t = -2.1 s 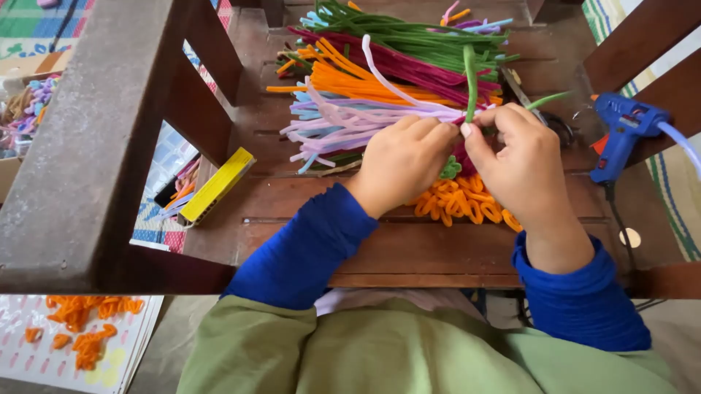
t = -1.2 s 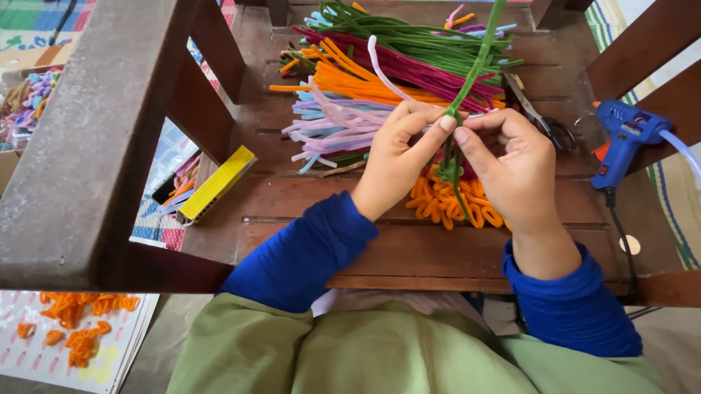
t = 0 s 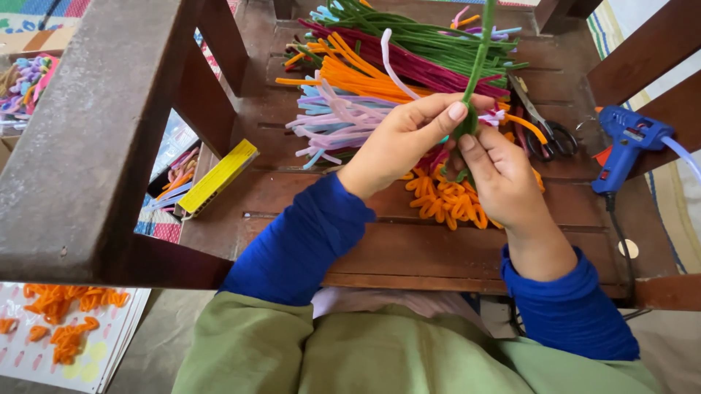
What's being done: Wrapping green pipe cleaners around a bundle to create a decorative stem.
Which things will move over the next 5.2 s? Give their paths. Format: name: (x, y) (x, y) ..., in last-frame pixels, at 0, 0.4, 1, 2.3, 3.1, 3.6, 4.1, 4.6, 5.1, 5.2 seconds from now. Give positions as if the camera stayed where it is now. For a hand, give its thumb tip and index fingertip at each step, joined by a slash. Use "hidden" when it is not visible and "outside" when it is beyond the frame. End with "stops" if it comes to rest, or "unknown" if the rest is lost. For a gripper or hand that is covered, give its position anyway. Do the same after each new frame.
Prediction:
green pipe cleaner bundle: (467, 120) (462, 127) (474, 117) (492, 119) (492, 116) (488, 119) (485, 124) (492, 138) stops
left hand: (468, 110)/(492, 101) (464, 111)/(479, 105) (464, 98)/(470, 78) (478, 119)/(487, 107) (480, 105)/(484, 96) (481, 107)/(485, 101) (479, 112)/(507, 98) (484, 118)/(502, 97) (491, 131)/(488, 122) (490, 132)/(489, 122)
right hand: (459, 134)/(447, 159) (462, 137)/(450, 168) (470, 133)/(456, 162) (511, 133)/(502, 111) (487, 124)/(484, 149) (479, 130)/(465, 135) (483, 138)/(468, 154) (505, 125)/(495, 109) (509, 123)/(506, 117) (504, 126)/(505, 119)

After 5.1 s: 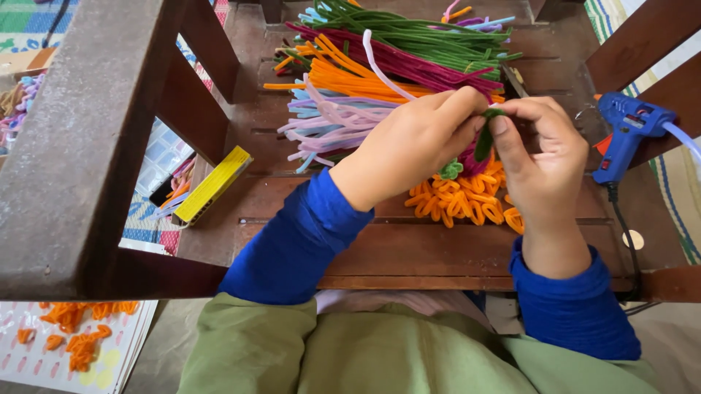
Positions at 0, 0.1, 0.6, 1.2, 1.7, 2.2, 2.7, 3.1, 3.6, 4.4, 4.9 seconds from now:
green pipe cleaner bundle: (485, 134) (484, 137) (494, 143) (489, 137) (509, 128) (513, 130) (503, 118) (512, 111) (487, 117) (470, 132) (467, 133)
left hand: (479, 125)/(476, 116) (479, 126)/(477, 116) (493, 134)/(487, 126) (490, 128)/(483, 122) (490, 139)/(496, 116) (487, 151)/(476, 150) (483, 150)/(470, 155) (483, 118)/(485, 97) (479, 104)/(476, 98) (472, 110)/(467, 102) (473, 112)/(468, 107)
right hand: (498, 116)/(496, 110) (494, 119)/(495, 112) (519, 120)/(517, 119) (505, 115)/(499, 103) (537, 110)/(529, 102) (545, 110)/(536, 103) (518, 113)/(496, 98) (515, 114)/(501, 109) (488, 124)/(466, 131) (478, 132)/(476, 123) (478, 134)/(473, 121)

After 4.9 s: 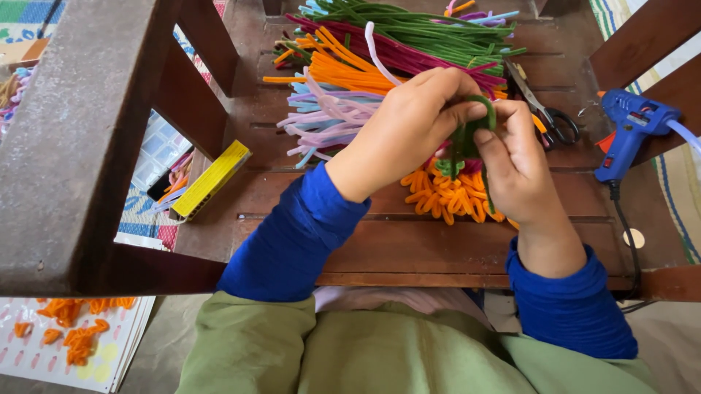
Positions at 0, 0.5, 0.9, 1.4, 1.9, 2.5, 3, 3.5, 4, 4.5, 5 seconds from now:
green pipe cleaner bundle: (471, 129) (485, 118) (488, 121) (490, 127) (492, 127) (480, 113) (476, 117) (471, 120) (470, 120) (474, 116) (476, 115)
left hand: (478, 108)/(473, 103) (481, 109)/(477, 104) (478, 114)/(512, 98) (483, 114)/(505, 110) (487, 110)/(506, 110) (474, 115)/(498, 77) (473, 113)/(496, 75) (475, 112)/(471, 105) (477, 103)/(479, 100) (479, 101)/(485, 85) (478, 100)/(486, 82)
right hand: (482, 130)/(477, 118) (479, 128)/(454, 110) (485, 132)/(475, 157) (484, 136)/(475, 162) (485, 134)/(477, 158) (498, 120)/(495, 120) (479, 126)/(479, 117) (482, 126)/(491, 123) (489, 119)/(492, 106) (479, 129)/(481, 112) (482, 125)/(479, 113)

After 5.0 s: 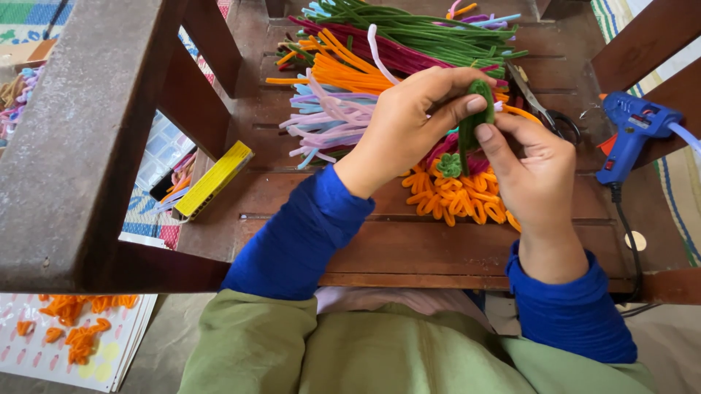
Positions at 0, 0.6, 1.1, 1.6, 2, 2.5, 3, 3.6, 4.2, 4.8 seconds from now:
green pipe cleaner bundle: (476, 117) (481, 114) (482, 108) (482, 109) (469, 111) (480, 150) (471, 164) (464, 174) (470, 171) (480, 166)
left hand: (479, 102)/(487, 84) (472, 112)/(487, 74) (473, 109)/(488, 74) (480, 99)/(496, 67) (464, 84)/(474, 76) (456, 148)/(487, 132) (456, 164)/(481, 131) (456, 185)/(438, 181) (461, 177)/(445, 174) (461, 169)/(452, 168)
right hand: (483, 127)/(480, 115) (488, 124)/(477, 118) (475, 129)/(462, 125) (477, 126)/(462, 145) (471, 135)/(454, 157) (473, 154)/(477, 173) (478, 172)/(508, 186) (471, 185)/(496, 198) (473, 181)/(496, 194) (494, 172)/(497, 169)

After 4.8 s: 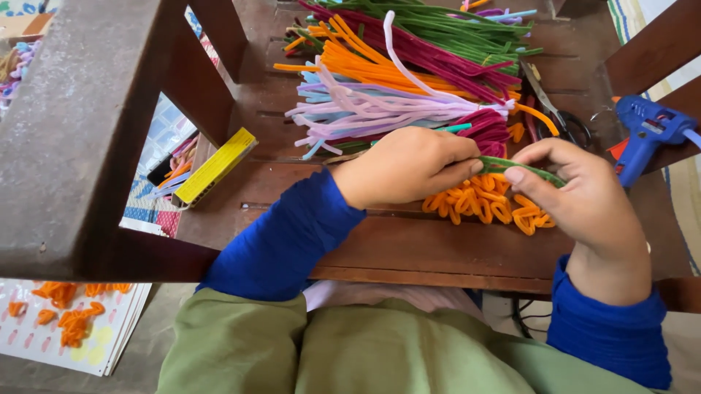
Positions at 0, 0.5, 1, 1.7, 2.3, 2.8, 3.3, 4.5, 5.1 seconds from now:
green pipe cleaner bundle: (495, 165) (492, 178) (490, 176) (490, 182) (499, 203) (518, 210) (515, 185) (513, 201) (519, 206)
left hand: (476, 168)/(466, 165) (480, 180)/(460, 182) (480, 178)/(457, 182) (482, 183)/(469, 179) (487, 206)/(476, 195) (507, 216)/(501, 224) (496, 188)/(496, 185) (505, 203)/(491, 205) (511, 203)/(504, 207)
right hand: (509, 171)/(512, 169) (536, 170)/(538, 190) (501, 181)/(503, 185) (503, 193)/(505, 192) (506, 195)/(503, 190) (529, 198)/(521, 197) (511, 195)/(504, 206) (521, 211)/(528, 207) (521, 220)/(520, 221)

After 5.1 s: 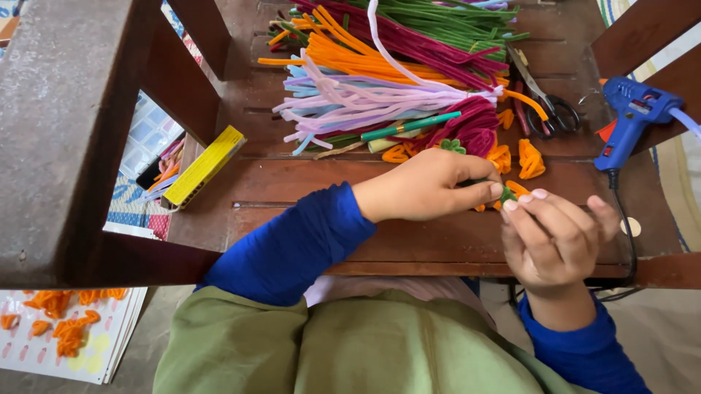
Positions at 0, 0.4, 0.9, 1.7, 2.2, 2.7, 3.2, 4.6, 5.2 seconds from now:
green pipe cleaner bundle: (506, 195) (504, 197) (504, 198) (501, 193) (490, 209) (495, 203) (501, 189) (497, 196) (477, 200)
left hand: (498, 192)/(492, 197) (498, 193)/(486, 205) (492, 201)/(489, 198) (493, 197)/(489, 193) (479, 198)/(480, 195) (488, 194)/(477, 209) (491, 192)/(484, 182) (471, 190)/(471, 192) (476, 184)/(466, 173)
right hand: (509, 209)/(509, 210) (503, 211)/(502, 215) (513, 199)/(513, 199) (508, 201)/(509, 193) (493, 202)/(482, 196) (503, 197)/(496, 196) (506, 193)/(505, 186) (508, 206)/(510, 189) (482, 220)/(476, 221)

